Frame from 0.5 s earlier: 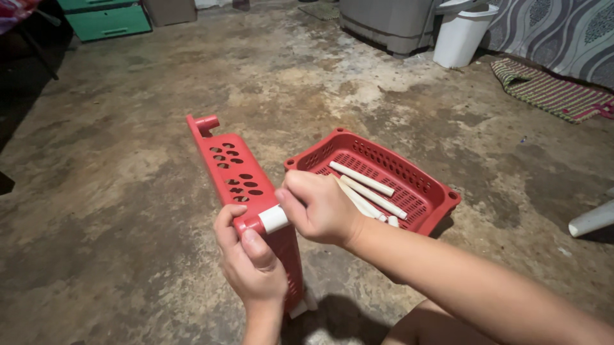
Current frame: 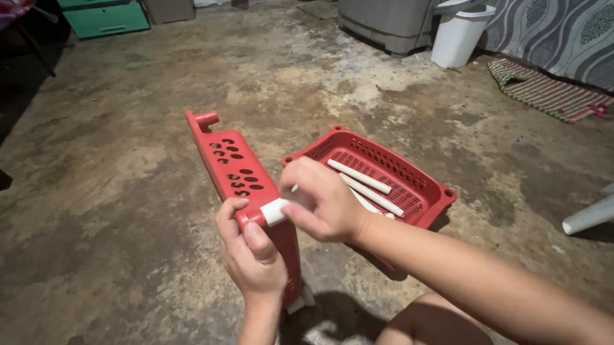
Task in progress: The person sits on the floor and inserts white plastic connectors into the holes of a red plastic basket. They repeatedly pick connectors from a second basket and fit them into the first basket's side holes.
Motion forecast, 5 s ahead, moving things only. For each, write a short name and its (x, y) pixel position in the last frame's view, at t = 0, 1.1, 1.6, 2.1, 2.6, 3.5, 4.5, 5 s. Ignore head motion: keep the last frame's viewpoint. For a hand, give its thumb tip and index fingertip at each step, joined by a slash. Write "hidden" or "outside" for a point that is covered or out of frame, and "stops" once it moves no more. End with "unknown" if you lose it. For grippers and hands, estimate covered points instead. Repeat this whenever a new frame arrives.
right hand: (279, 204)/(286, 193) (278, 187)/(285, 189) (291, 223)/(291, 199) (275, 187)/(289, 195) (280, 194)/(287, 193) (278, 180)/(292, 187) (277, 178)/(289, 178) (276, 182)/(291, 186)

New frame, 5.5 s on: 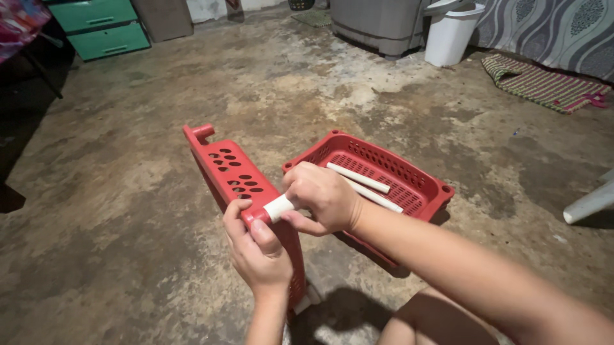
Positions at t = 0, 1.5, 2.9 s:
right hand: (283, 216)/(289, 201) (281, 203)/(286, 194) (287, 198)/(286, 190)

